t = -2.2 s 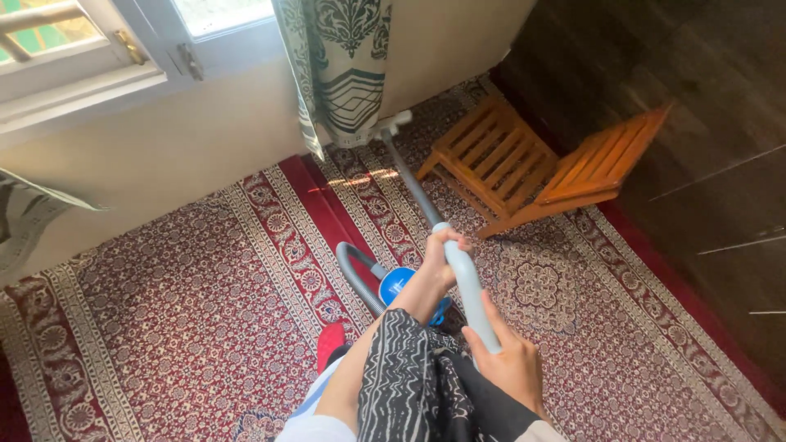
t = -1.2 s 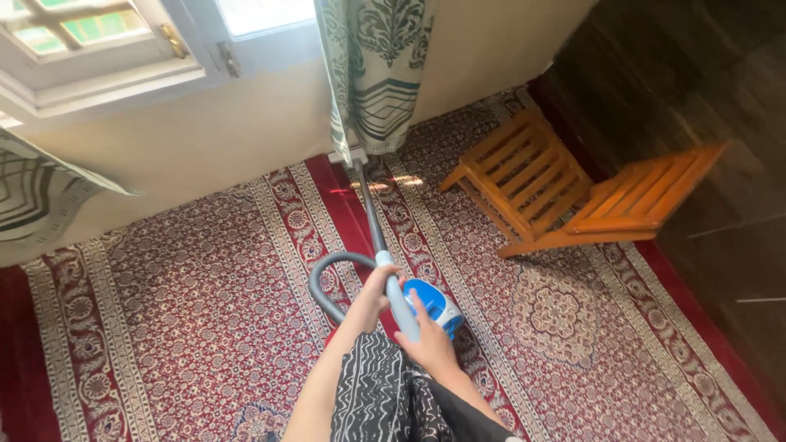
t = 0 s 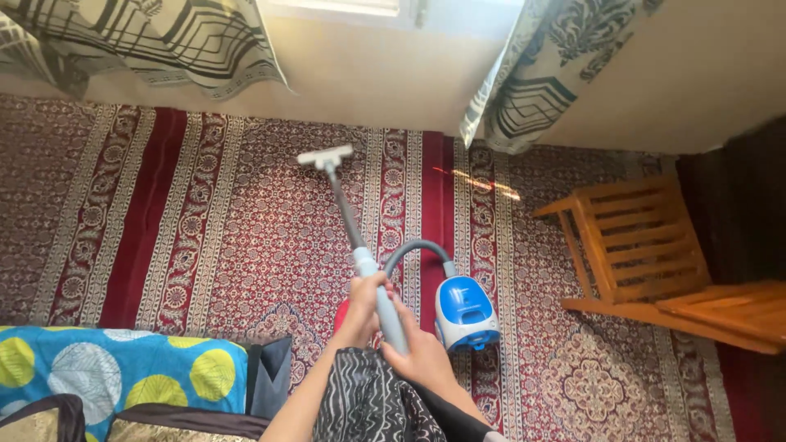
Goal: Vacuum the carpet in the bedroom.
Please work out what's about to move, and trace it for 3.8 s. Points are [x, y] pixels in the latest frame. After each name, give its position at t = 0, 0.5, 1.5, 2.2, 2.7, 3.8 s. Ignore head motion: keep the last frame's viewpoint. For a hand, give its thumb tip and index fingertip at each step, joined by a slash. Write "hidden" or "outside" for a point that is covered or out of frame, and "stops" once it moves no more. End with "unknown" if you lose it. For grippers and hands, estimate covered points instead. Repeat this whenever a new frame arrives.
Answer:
grey vacuum wand with floor nozzle: [360, 249] [296, 191] [363, 357] [238, 227] [200, 213] [342, 355]
left hand: [386, 276]/[384, 277] [321, 215]/[321, 218] [393, 357]/[391, 356] [279, 233]/[285, 240] [241, 224]/[247, 231] [364, 347]/[368, 353]
right hand: [383, 346]/[399, 298] [311, 258]/[318, 211] outside/[410, 409] [281, 277]/[262, 248] [237, 263]/[219, 231] [403, 424]/[378, 387]

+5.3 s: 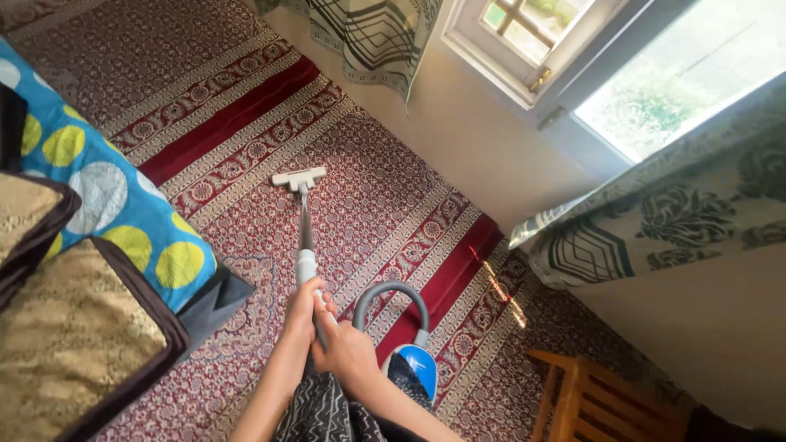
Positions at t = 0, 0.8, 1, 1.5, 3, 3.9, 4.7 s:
grey vacuum wand with floor nozzle: [306, 254] [310, 256] [293, 204] [275, 147] [234, 239] [266, 284] [272, 285]
left hand: [324, 280]/[321, 288] [336, 280]/[334, 288] [318, 230]/[318, 236] [303, 170]/[302, 175] [267, 264]/[269, 272] [301, 305]/[303, 313] [319, 305]/[323, 309]
right hand: [315, 339]/[322, 293] [332, 336]/[332, 290] [314, 271]/[315, 231] [297, 198]/[300, 162] [290, 305]/[256, 272] [331, 371]/[294, 323] [346, 352]/[305, 320]

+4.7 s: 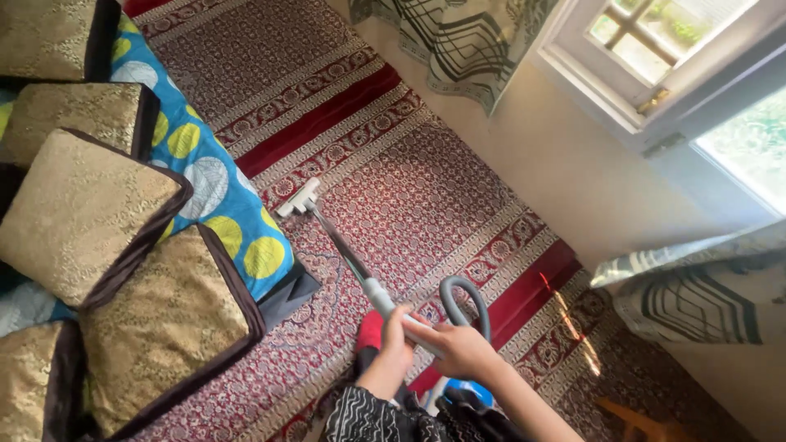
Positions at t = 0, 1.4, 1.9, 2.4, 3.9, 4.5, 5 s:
grey vacuum wand with floor nozzle: [370, 285] [393, 387] [326, 288] [298, 224] [368, 236] [335, 197] [375, 299]
left hand: [406, 309]/[409, 314] [429, 403]/[426, 411] [350, 309]/[353, 315] [318, 249]/[317, 257] [382, 264]/[384, 271] [346, 228]/[346, 235] [387, 324]/[389, 335]
right hand: [438, 361]/[404, 323] outside/[428, 439] [355, 364]/[341, 324] [317, 291]/[307, 251] [377, 312]/[378, 268] [342, 264]/[341, 226] [379, 395]/[385, 342]

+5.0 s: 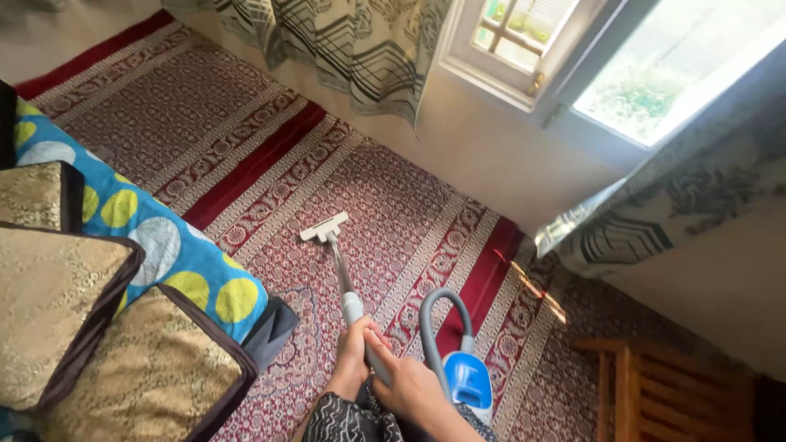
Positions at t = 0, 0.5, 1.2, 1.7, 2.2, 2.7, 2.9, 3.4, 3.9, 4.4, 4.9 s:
grey vacuum wand with floor nozzle: [351, 297] [344, 310] [278, 177] [288, 218] [326, 315] [342, 261] [352, 215] [357, 171] [326, 256] [325, 341] [366, 259]
left hand: [369, 320]/[373, 329] [362, 336]/[362, 340] [299, 204]/[296, 208] [310, 248]/[309, 251] [348, 347]/[346, 350] [353, 292]/[350, 294] [360, 244]/[357, 246] [363, 200]/[360, 201] [332, 283]/[329, 288] [336, 368]/[332, 373] [372, 286]/[370, 289]
right hand: [377, 378]/[370, 329] [354, 389]/[364, 347] [272, 207]/[278, 186] [280, 265]/[291, 238] [306, 394]/[331, 357] [312, 315]/[339, 290] [322, 250]/[347, 233] [328, 192]/[352, 185] [290, 311]/[314, 286] [269, 417]/[314, 383] [324, 303]/[359, 283]

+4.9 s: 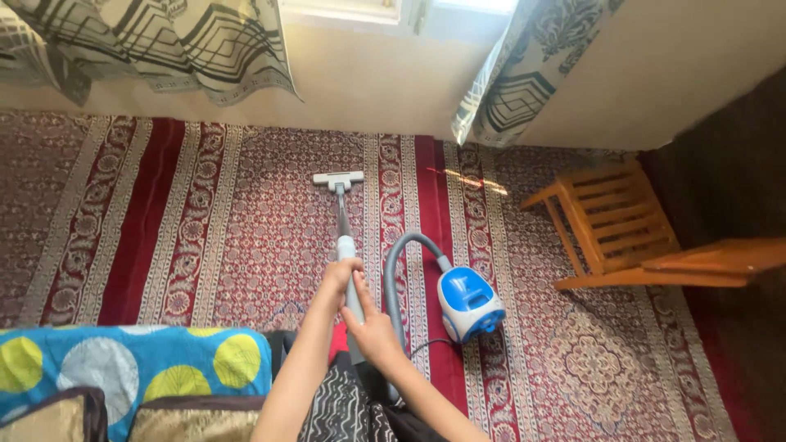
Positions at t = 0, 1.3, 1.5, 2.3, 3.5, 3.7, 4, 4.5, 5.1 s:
grey vacuum wand with floor nozzle: [345, 246] [334, 347] [343, 363] [327, 228] [335, 346] [337, 338] [336, 279] [329, 223] [396, 376]
blue and white vacuum canister: [469, 303] [469, 303] [469, 303] [469, 303] [469, 303] [469, 303] [469, 303] [469, 303] [466, 326]
left hand: [361, 265]/[361, 269] [348, 363]/[345, 365] [357, 376]/[356, 379] [338, 241]/[339, 256] [343, 351]/[343, 363] [346, 341]/[345, 352] [347, 284]/[346, 297] [340, 232]/[340, 244] [417, 385]/[418, 395]
right hand: [342, 311]/[360, 271] outside/[347, 393] outside/[359, 408] [330, 283]/[339, 255] [337, 433]/[351, 389] [341, 421]/[353, 379] [339, 339]/[352, 306] [328, 271]/[340, 242] outside/[425, 415]

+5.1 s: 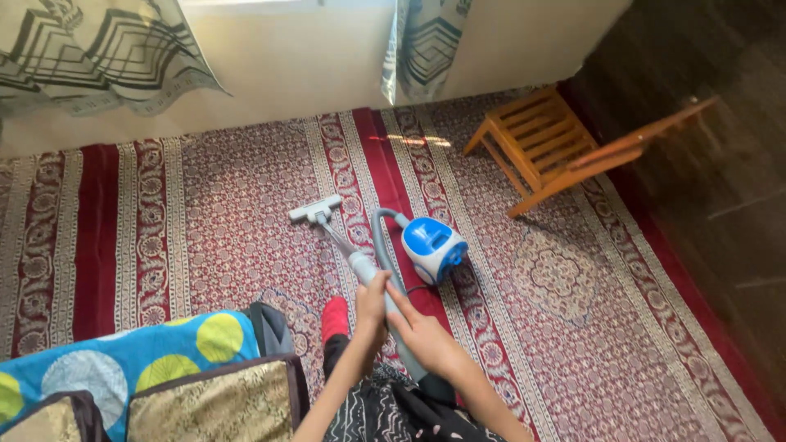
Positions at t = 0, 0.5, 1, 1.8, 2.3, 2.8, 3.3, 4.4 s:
grey vacuum wand with floor nozzle: [361, 264] [382, 270] [359, 205] [374, 280] [349, 218] [326, 152] [331, 208] [352, 248]
left hand: [384, 273]/[389, 284] [404, 292]/[404, 297] [375, 209]/[379, 219] [394, 301]/[394, 306] [364, 237]/[363, 239] [342, 173]/[341, 176] [344, 230]/[343, 234] [361, 266]/[364, 274]
right hand: [391, 315]/[391, 283] [409, 335]/[410, 302] [366, 245]/[377, 206] [392, 367]/[400, 312] [356, 283]/[365, 236] [329, 205]/[339, 165] [337, 269]/[343, 225] [359, 328]/[366, 271]

